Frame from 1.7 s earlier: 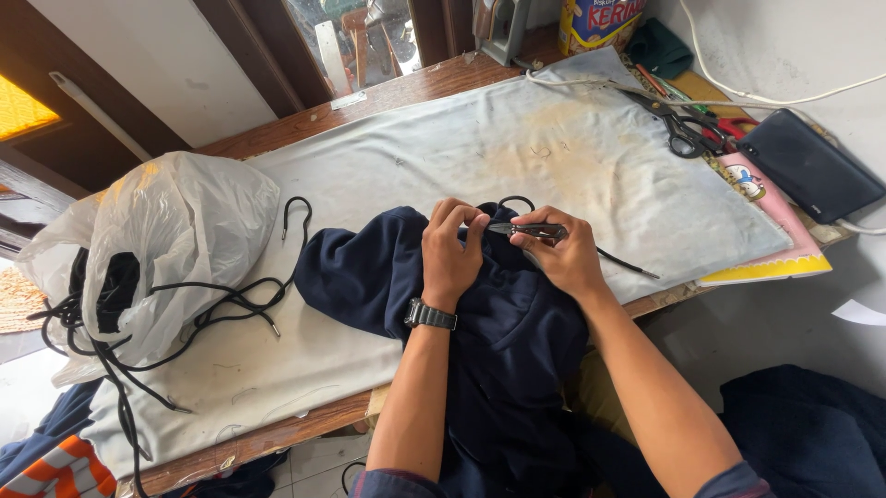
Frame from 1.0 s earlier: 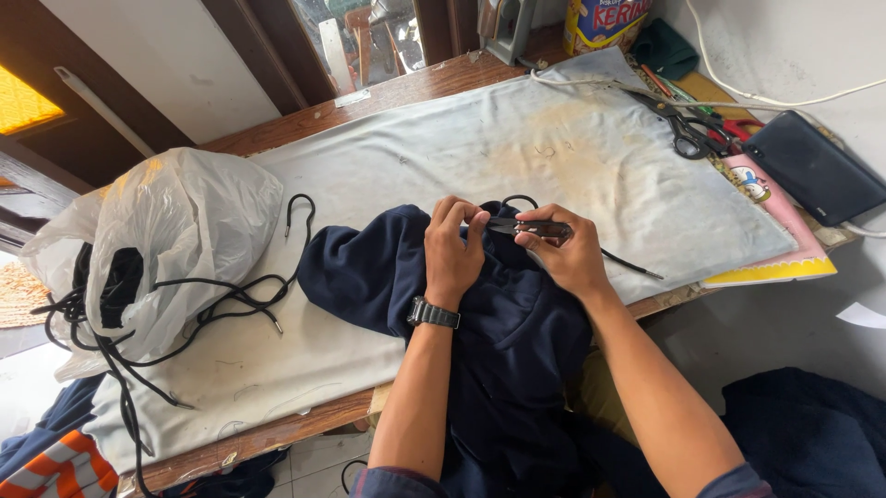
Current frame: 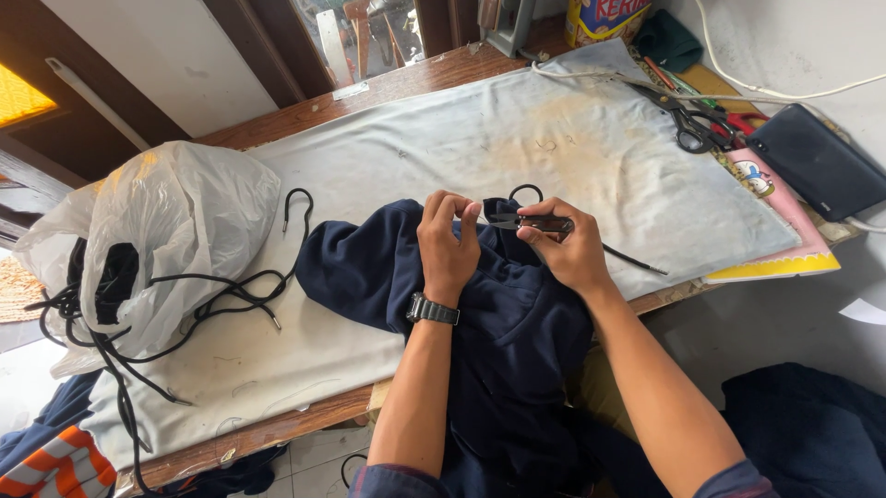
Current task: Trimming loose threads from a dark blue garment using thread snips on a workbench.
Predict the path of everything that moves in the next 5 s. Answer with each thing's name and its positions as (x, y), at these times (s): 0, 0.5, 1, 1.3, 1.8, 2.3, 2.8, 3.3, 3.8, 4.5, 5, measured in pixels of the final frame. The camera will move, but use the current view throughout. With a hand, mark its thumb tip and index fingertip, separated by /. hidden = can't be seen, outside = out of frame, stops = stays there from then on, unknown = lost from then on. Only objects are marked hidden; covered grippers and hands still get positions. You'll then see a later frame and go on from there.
dark blue hoodie: (487, 328) (489, 331) (471, 322) (459, 307) (477, 320) (469, 326) (468, 333) (464, 331) stops
black thread snips: (533, 223) (567, 203) (549, 209) (536, 215) (555, 209) (549, 210) (557, 216) (543, 217) (526, 219) (520, 233) (516, 238)
left hand: (475, 198)/(471, 218) (529, 241)/(495, 230) (463, 195)/(460, 204) (399, 174)/(401, 182) (516, 247)/(500, 238) (499, 244)/(492, 248) (513, 274)/(504, 249) (481, 230)/(481, 235) (500, 241)/(487, 238) (468, 225)/(471, 239) (469, 225)/(471, 240)
right hand: (517, 227)/(524, 213) (553, 196)/(558, 194) (542, 202)/(542, 198) (521, 218)/(522, 203) (538, 202)/(539, 200) (540, 204)/(537, 203) (563, 191)/(549, 219) (538, 208)/(533, 215) (522, 222)/(522, 211) (514, 232)/(509, 222) (510, 240)/(504, 230)

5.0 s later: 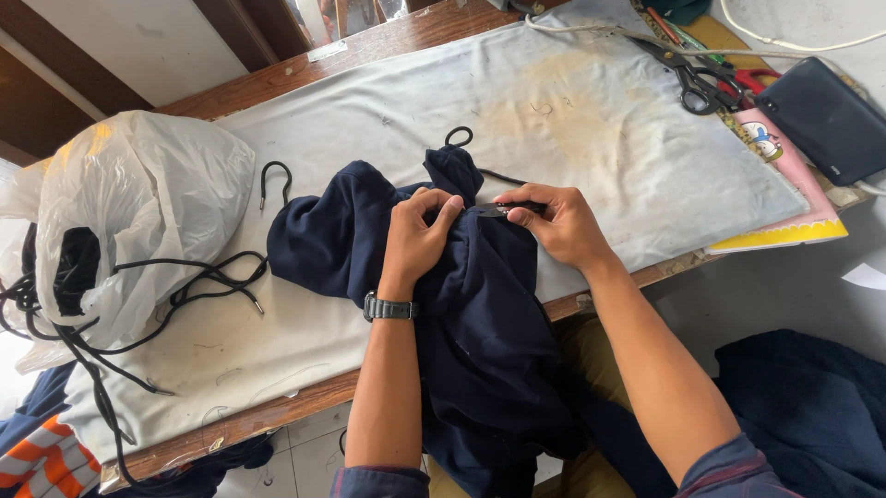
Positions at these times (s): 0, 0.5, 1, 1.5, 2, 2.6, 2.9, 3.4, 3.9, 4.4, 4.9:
black thread snips: (511, 209) (513, 211) (513, 202) (512, 210) (508, 213) (516, 200) (527, 222) (549, 198) (544, 197) (532, 214) (566, 193)
left hand: (460, 196)/(463, 212) (461, 197)/(464, 212) (459, 196)/(464, 211) (460, 196)/(463, 211) (460, 196)/(463, 212) (447, 191)/(455, 208) (444, 190)/(452, 207) (504, 251)/(498, 206) (468, 220)/(482, 213) (461, 203)/(484, 217) (480, 251)/(477, 220)
right hand: (504, 211)/(497, 200) (507, 207)/(502, 200) (509, 202)/(505, 191) (507, 209)/(501, 200) (501, 213)/(495, 203) (511, 198)/(505, 190) (495, 245)/(496, 219) (527, 195)/(530, 206) (514, 203)/(522, 199) (500, 215)/(504, 208) (535, 179)/(542, 187)

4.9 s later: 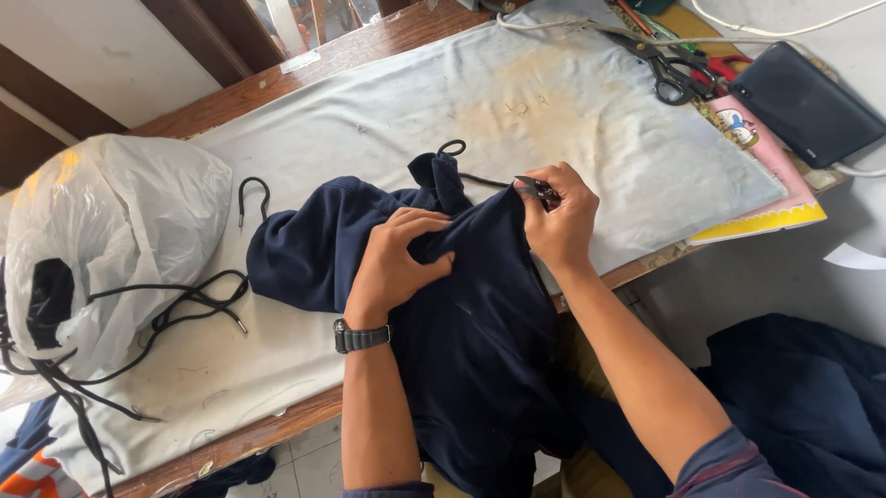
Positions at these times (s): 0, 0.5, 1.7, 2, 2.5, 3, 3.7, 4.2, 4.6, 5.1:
dark blue hoodie: (450, 315) (444, 323) (461, 288) (474, 295) (456, 274) (463, 290) (386, 374) (403, 336) (412, 324) (437, 311)
black thread snips: (543, 192) (478, 242) (551, 178) (549, 174) (544, 180) (547, 180) (544, 186) (530, 192) (503, 227) (524, 189)
left hand: (458, 256)/(453, 225) (434, 217)/(421, 257) (359, 217)/(322, 193) (378, 290)/(324, 245) (283, 138)/(229, 66) (390, 262)/(377, 252) (130, 189)/(173, 191) (387, 283)/(364, 254) (362, 148)/(377, 211) (346, 163)/(330, 166)
right hand: (511, 179)/(518, 187) (461, 247)/(459, 220) (535, 167)/(541, 172) (537, 165)/(543, 168) (523, 168)/(529, 171) (533, 166)/(537, 173) (529, 167)/(517, 194) (500, 179)/(502, 200) (469, 266)/(459, 216) (506, 180)/(502, 182)

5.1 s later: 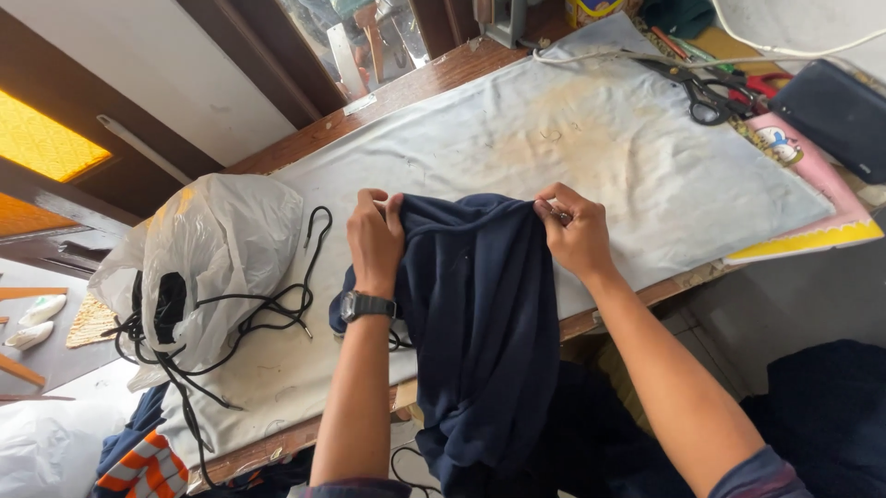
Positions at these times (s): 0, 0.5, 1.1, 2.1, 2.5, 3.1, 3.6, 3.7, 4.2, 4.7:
dark blue hoodie: (478, 325) (485, 329) (513, 315) (509, 319) (504, 324) stops
black thread snips: (559, 212) (560, 218) (628, 202) (598, 224) (519, 267) (511, 262) stops
left hand: (398, 195)/(385, 199) (464, 285)/(453, 272) (477, 241)/(480, 250) (473, 254)/(475, 269) (468, 253)/(470, 270) stops
right hand: (542, 204)/(538, 206) (542, 211)/(540, 219) (614, 195)/(606, 207) (600, 215)/(573, 213) (507, 271)/(507, 252) (501, 269)/(498, 252) (502, 269)/(497, 256) (502, 270)/(498, 258) (501, 266)/(500, 258) (504, 261)/(502, 257)

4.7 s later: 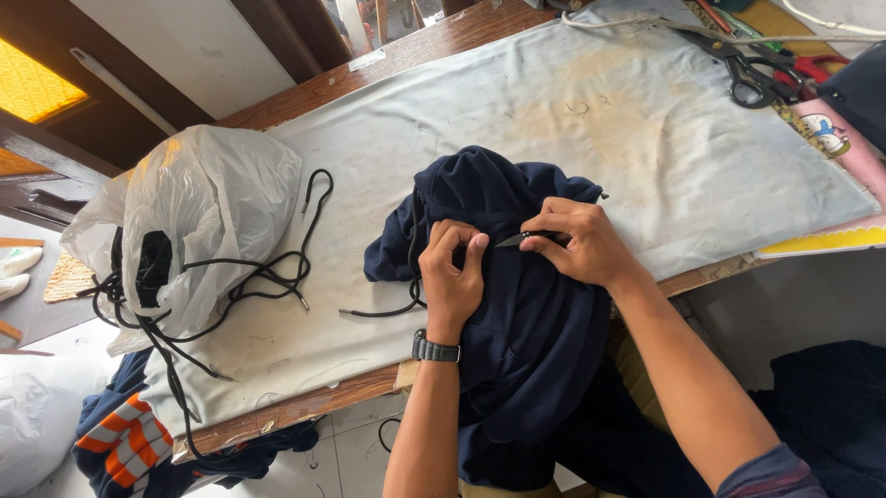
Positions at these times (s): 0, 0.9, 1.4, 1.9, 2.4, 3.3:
black thread snips: (529, 237) (527, 233) (529, 239) (537, 213) (545, 258) (535, 258)
left hand: (482, 228)/(482, 249) (480, 227)/(480, 248) (479, 227)/(480, 248) (335, 277)/(359, 283) (475, 297)/(456, 283) (494, 262)/(488, 270)
right hand: (519, 236)/(517, 231) (517, 238)/(516, 228) (518, 238)/(517, 231) (525, 222)/(527, 213) (517, 262)/(512, 239) (510, 264)/(523, 261)

